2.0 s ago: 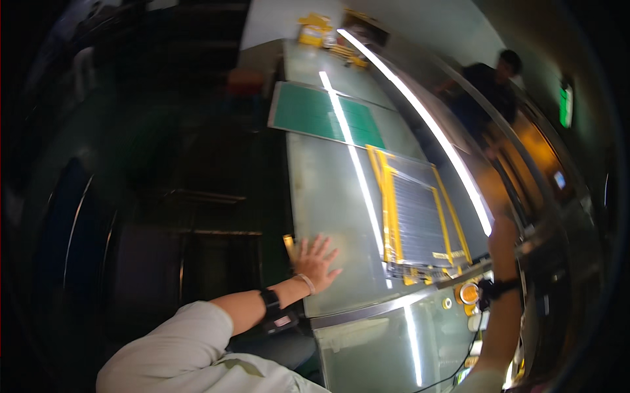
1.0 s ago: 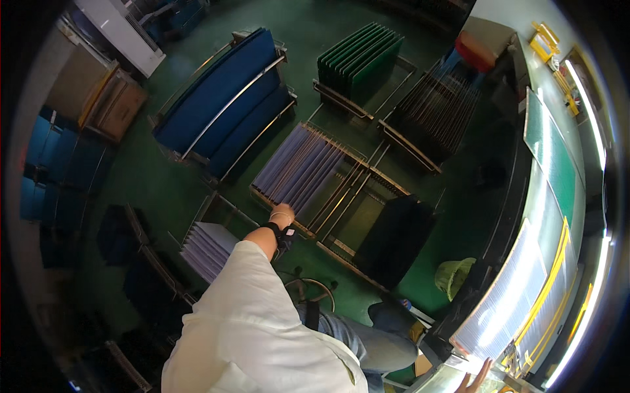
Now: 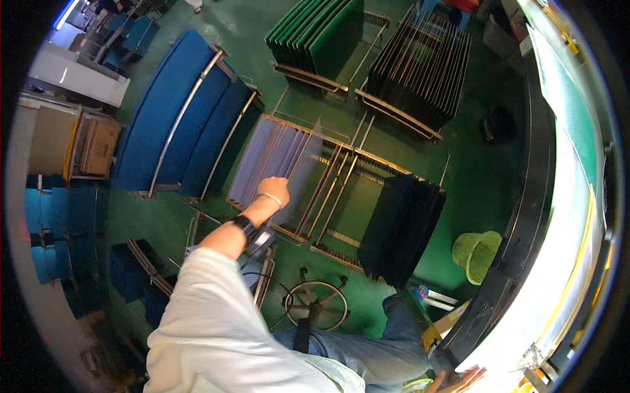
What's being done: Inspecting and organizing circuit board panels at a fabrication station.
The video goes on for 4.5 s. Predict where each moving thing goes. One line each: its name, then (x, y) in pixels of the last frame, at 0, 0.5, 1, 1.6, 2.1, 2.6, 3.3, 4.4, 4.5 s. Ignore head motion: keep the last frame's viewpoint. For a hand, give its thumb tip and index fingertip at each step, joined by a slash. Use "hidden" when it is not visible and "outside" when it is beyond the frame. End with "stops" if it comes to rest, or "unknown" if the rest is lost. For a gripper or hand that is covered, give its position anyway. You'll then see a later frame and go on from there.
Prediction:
copper-edged pale circuit panel: (539, 285) (539, 285) (539, 285) (539, 285) (539, 285) (526, 311) (503, 306) (502, 294) (507, 309)
copper-edged pale circuit panel: (304, 172) (281, 286) (428, 360) outside outside stops
clear circuit-patterned film: hidden hidden hidden hidden hidden hidden (506, 334) outside outside
left hand: (282, 189)/(280, 190) (195, 255)/(177, 257) (306, 277)/(293, 269) outside (409, 333)/(408, 335) (507, 302)/(497, 312) (475, 304)/(484, 313) (476, 303)/(475, 288) (479, 310)/(480, 293)
right hand: (444, 371)/(477, 370) (415, 339)/(447, 325) (414, 382)/(432, 369) outside outside (518, 389)/(527, 380) (414, 372)/(436, 372) unknown

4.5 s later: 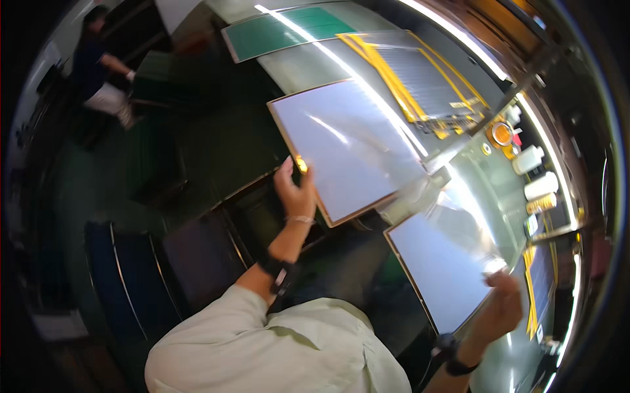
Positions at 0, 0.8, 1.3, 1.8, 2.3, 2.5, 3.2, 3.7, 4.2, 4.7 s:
copper-edged pale circuit panel: (345, 147) (333, 142) stops
clear circuit-patterned film: (428, 196) (448, 257) (446, 259) (445, 255) (443, 253) (443, 254) (445, 253) (435, 253) stops
left hand: (306, 171)/(301, 168) (380, 232)/(383, 225) (377, 225)/(382, 219) (386, 223)/(391, 217) (374, 228)/(382, 221) (379, 226)/(384, 219) (396, 229)/(412, 221) (425, 198)/(431, 176) (432, 202)/(435, 177) (433, 198)/(436, 173)
right hand: (501, 276)/(499, 271) (436, 338)/(435, 341) (434, 337)/(434, 341) (436, 336)/(436, 341) (438, 339)/(437, 343) (438, 339)/(437, 343) (474, 298)/(483, 286) (473, 282)/(485, 272) (481, 274)/(494, 261) (482, 273)/(495, 259)

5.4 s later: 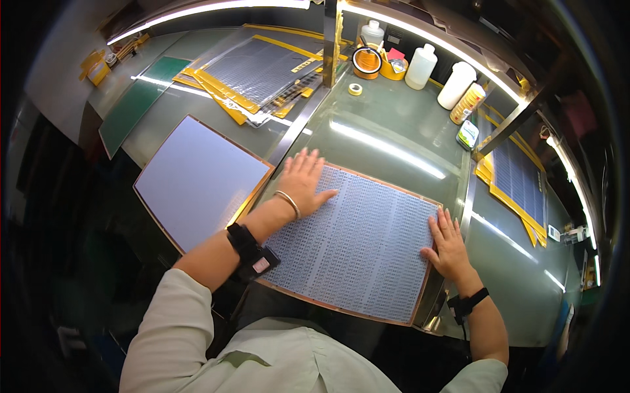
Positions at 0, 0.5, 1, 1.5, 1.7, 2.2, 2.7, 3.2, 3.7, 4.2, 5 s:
clear circuit-patterned film: (349, 243) (350, 237) (349, 228) (350, 225) (349, 226) (338, 229) (335, 233) (339, 233) (340, 239) (337, 228) (354, 239)
left hand: (334, 199)/(328, 169) (360, 265)/(388, 247) (347, 224)/(357, 195) (351, 226)/(363, 199) (351, 226)/(364, 199) (326, 201)/(331, 167) (357, 211)/(364, 184) (361, 210)/(368, 183) (323, 193)/(310, 159) (346, 240)/(358, 202) (337, 240)/(350, 206)
right hand: (424, 250)/(433, 219) (401, 249)/(397, 207) (391, 251)/(380, 205) (388, 246)/(375, 202) (388, 247)/(375, 203) (399, 246)/(403, 202) (401, 244)/(399, 198) (401, 243)/(405, 197) (428, 243)/(445, 209) unknown

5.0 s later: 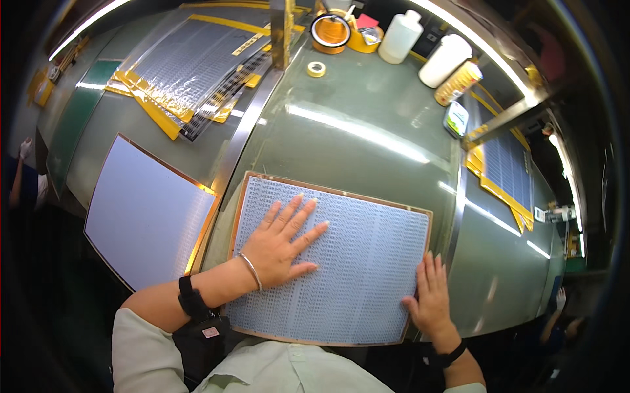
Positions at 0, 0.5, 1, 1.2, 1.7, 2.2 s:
copper-edged pale circuit panel: (150, 211) (150, 211) (154, 215) (152, 215) (138, 176) (135, 259)
copper-edged pale circuit panel: (333, 260) (328, 257) (369, 259) (361, 242) outside outside
left hand: (314, 268)/(325, 227) (211, 327)/(199, 306) (130, 261)/(145, 249) (137, 257)/(145, 251) (139, 294)/(140, 265) (114, 298)/(123, 265)
right hand: (403, 300)/(423, 266) (395, 331)/(403, 317) (496, 209)/(485, 213) (476, 207)/(464, 211) (376, 348)/(336, 277) (188, 332)/(159, 325)

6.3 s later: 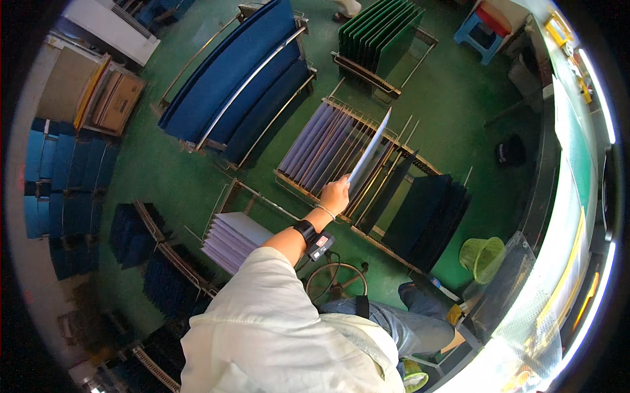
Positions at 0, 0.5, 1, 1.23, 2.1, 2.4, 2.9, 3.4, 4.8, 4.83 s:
copper-edged pale circuit panel: (369, 152) (373, 152) (376, 187) hidden hidden hidden hidden hidden hidden hidden
left hand: (348, 184)/(349, 175) (353, 179)/(353, 174) (440, 276)/(423, 296) (411, 360)/(428, 351) (461, 364)/(466, 358) (459, 363)/(468, 357) (458, 357)/(464, 357) (455, 357)/(462, 367) (449, 374)/(477, 359) (446, 372)/(475, 356)

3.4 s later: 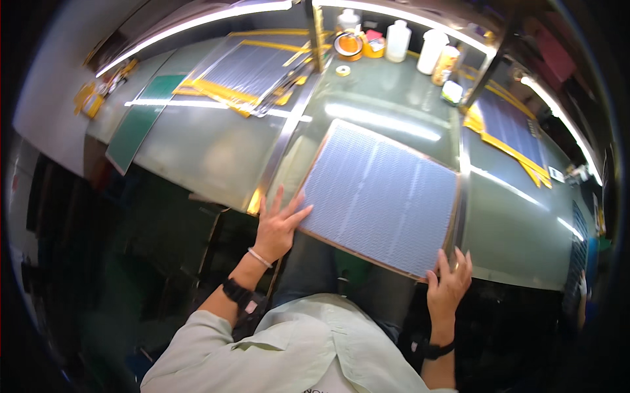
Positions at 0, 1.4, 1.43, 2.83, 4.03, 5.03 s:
copper-edged pale circuit panel: (382, 196) (391, 198) (390, 197) (442, 4) (442, 4) hidden
dark teal circuit panel with film: hidden hidden hidden hidden (545, 223) (519, 237)
left hand: (295, 221)/(307, 203) (342, 193)/(319, 162) (335, 205)/(312, 173) (279, 196)/(266, 174) (263, 184)/(255, 166) (380, 201)/(395, 169)
right hand: (437, 271)/(452, 248) (445, 280)/(440, 276) (443, 273)/(435, 269) (383, 41)/(380, 55) (528, 290)/(529, 278) (505, 282)/(499, 282)

